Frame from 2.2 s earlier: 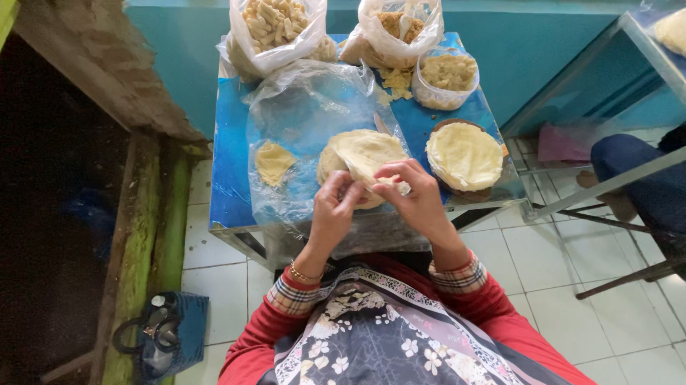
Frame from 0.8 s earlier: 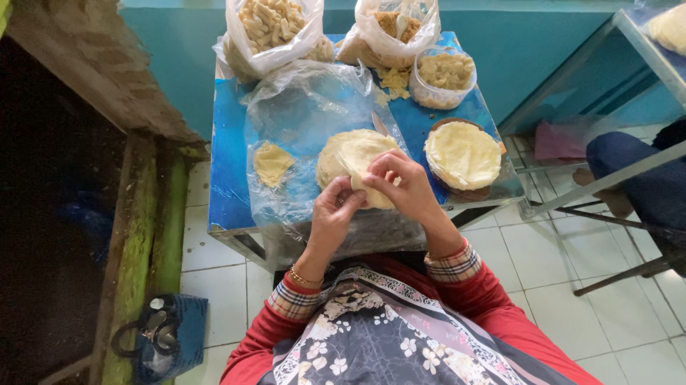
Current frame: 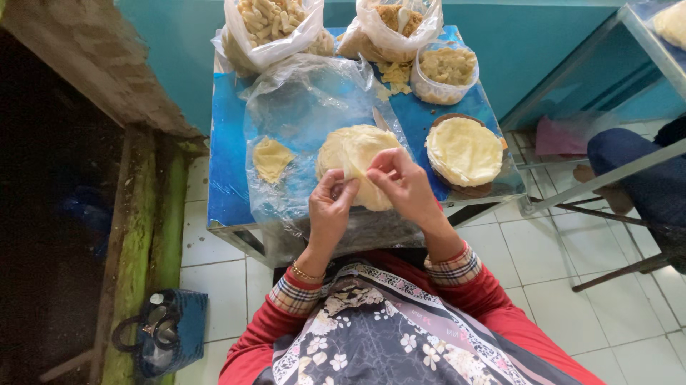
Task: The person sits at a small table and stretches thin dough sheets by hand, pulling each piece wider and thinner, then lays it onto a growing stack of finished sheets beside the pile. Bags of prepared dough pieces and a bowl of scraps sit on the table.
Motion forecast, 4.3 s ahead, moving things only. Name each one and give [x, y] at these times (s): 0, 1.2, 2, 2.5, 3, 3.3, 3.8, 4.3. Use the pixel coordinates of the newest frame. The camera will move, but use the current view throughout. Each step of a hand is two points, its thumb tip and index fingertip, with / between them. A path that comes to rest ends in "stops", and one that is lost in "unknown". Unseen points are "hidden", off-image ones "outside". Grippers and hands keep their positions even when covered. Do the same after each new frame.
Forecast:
bunch of thin dough sheets: [367, 173] [380, 199] [367, 191] [329, 178] [324, 185] [327, 187] [348, 181] [362, 168]
thin round dough sheet: hidden hidden hidden [425, 166] [468, 143] [459, 151] [457, 151] [465, 151]
left hand: [356, 180]/[356, 173] [375, 195]/[374, 177] [341, 189]/[340, 177] [299, 179]/[294, 168] [299, 179]/[297, 167] [303, 178]/[301, 165] [323, 169]/[322, 157] [325, 169]/[340, 153]
right hand: [370, 173]/[375, 165] [375, 188]/[393, 175] [407, 171]/[411, 168] [454, 149]/[457, 147] [489, 96]/[489, 102] [481, 127]/[485, 127] [476, 140]/[493, 131] [412, 170]/[411, 159]

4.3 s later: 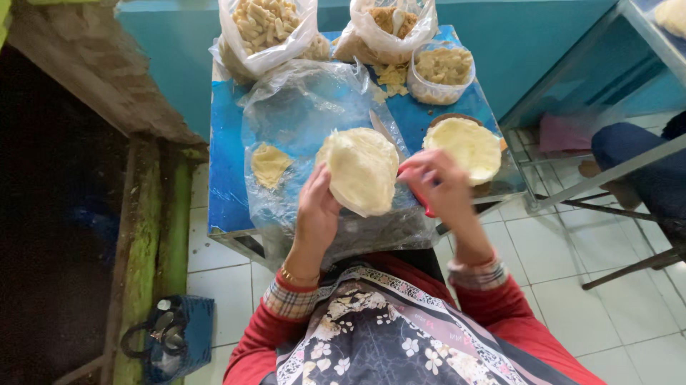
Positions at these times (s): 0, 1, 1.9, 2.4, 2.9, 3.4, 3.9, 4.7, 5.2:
bunch of thin dough sheets: [360, 171] [362, 184] [367, 194] [369, 199] [363, 196] [367, 197] [370, 201] [369, 195] [371, 208]
left hand: [324, 173]/[338, 157] [348, 201]/[343, 170] [347, 191]/[345, 179] [361, 202]/[357, 183] [355, 202]/[350, 169] [360, 204]/[355, 172] [362, 206]/[362, 175] [354, 193]/[357, 186] [363, 193]/[359, 187]
right hand: [410, 171]/[409, 161] [375, 189]/[377, 185] [378, 182]/[388, 182] [372, 189]/[385, 183] [364, 192]/[368, 173] [370, 183]/[372, 175] [368, 181]/[374, 170] [382, 183]/[390, 166] [375, 191]/[387, 185]

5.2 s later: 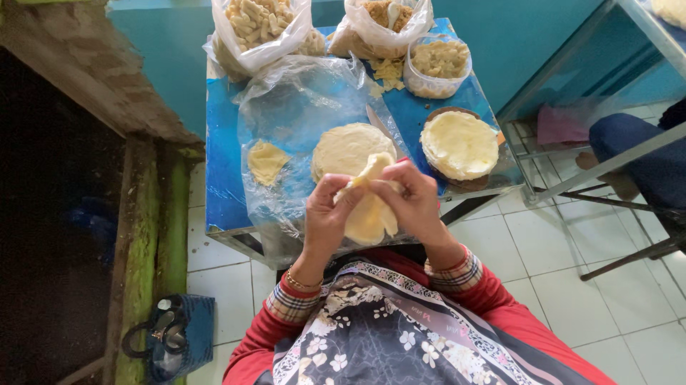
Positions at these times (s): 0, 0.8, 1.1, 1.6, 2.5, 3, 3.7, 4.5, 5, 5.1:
bunch of thin dough sheets: [370, 203] [370, 196] [364, 193] [339, 184] [325, 195] [340, 190] [347, 174] [363, 194] stops
thin round dough sheet: hidden hidden [418, 173] [437, 156] [455, 143] stops
left hand: [361, 189]/[357, 182] [361, 193]/[358, 184] [333, 189]/[330, 183] [303, 184]/[298, 176] [303, 187]/[298, 182] [324, 174]/[321, 168] [318, 177]/[324, 176] [349, 196]/[353, 195] [358, 207]/[355, 202] [361, 206]/[356, 202]
right hand: [373, 186]/[385, 180] [378, 178]/[386, 173] [427, 153]/[438, 152] [475, 125]/[482, 127] [475, 117]/[484, 119] [483, 125]/[496, 115] [341, 205]/[350, 184] [375, 188]/[379, 182] [375, 190]/[390, 186] [373, 188]/[385, 181]

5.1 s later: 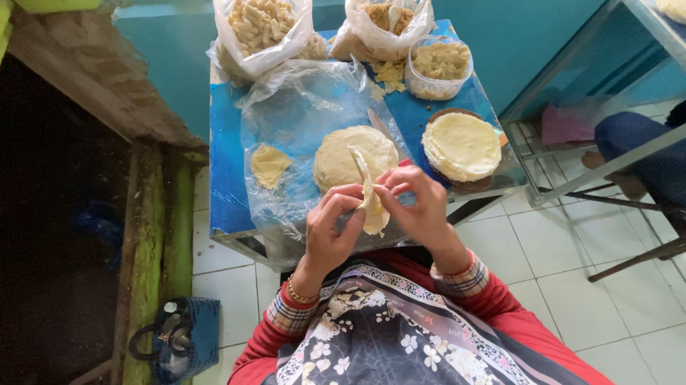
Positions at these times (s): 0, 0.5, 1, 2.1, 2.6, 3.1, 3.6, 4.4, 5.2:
bunch of thin dough sheets: [371, 196] [365, 197] [372, 196] [369, 202] [369, 208] [374, 215] [372, 212] [373, 200] [308, 186]
left hand: [363, 208]/[358, 205] [361, 197]/[357, 194] [361, 204]/[357, 201] [354, 193]/[353, 188] [352, 201]/[353, 196] [357, 199]/[360, 190] [364, 208]/[361, 201] [372, 207]/[368, 196] [283, 186]/[274, 174]
right hand: [375, 190]/[387, 183] [374, 193]/[378, 175] [381, 184]/[390, 175] [381, 195]/[379, 183] [389, 191]/[399, 189] [388, 193]/[398, 191] [379, 202]/[389, 197] [370, 208]/[382, 188] [466, 111]/[462, 121]

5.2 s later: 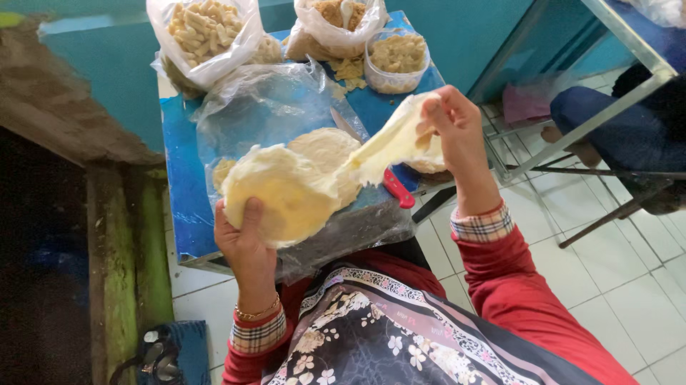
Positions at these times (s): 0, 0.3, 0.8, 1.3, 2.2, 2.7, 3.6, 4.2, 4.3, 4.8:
bunch of thin dough sheets: [279, 196] [240, 202] [272, 213] [284, 213] [303, 222] [318, 209] [322, 183] [323, 184] [326, 186] [349, 202]
thin round dough sheet: [397, 139] [410, 125] [419, 108] [422, 136] [429, 138] stops
left hand: [252, 199]/[241, 187] [214, 204]/[198, 187] [252, 201]/[241, 188] [267, 200]/[256, 186] [277, 211]/[283, 183] [291, 207]/[292, 178] [264, 185]/[312, 162] [357, 223]/[351, 188] [366, 221]/[358, 196] [331, 204]/[335, 198]
right hand: [428, 102]/[426, 113] [438, 94]/[434, 108] [445, 80]/[452, 91] [447, 112]/[453, 115] [350, 213]/[349, 213] [373, 196]/[373, 196] [367, 199]/[359, 181] [357, 201]/[363, 197] [355, 206]/[361, 199] [362, 187]/[364, 179]

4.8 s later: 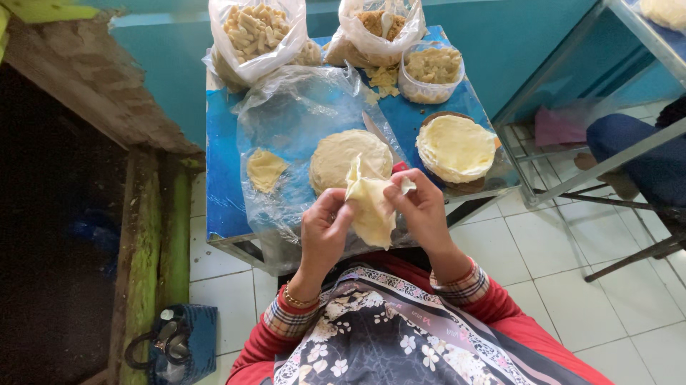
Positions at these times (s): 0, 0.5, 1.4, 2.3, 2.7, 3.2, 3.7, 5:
bunch of thin dough sheets: [370, 203] [373, 208] [371, 209] [362, 212] [343, 197] [308, 189] [278, 194] [299, 202]
thin round dough sheet: hidden hidden hidden [397, 198] [413, 177] [430, 163] [451, 142] [457, 150]
left hand: [353, 203]/[357, 197] [358, 212]/[362, 203] [363, 206]/[361, 201] [338, 202]/[341, 197] [302, 192]/[303, 190] [266, 189]/[267, 187] [243, 189]/[245, 186] [265, 192]/[267, 189]
right hand: [384, 190]/[388, 183] [388, 189]/[391, 187] [378, 197]/[384, 188] [407, 181]/[414, 181] [444, 155]/[446, 160] [469, 139]/[472, 146] [467, 107]/[467, 113] [489, 146]/[499, 134]

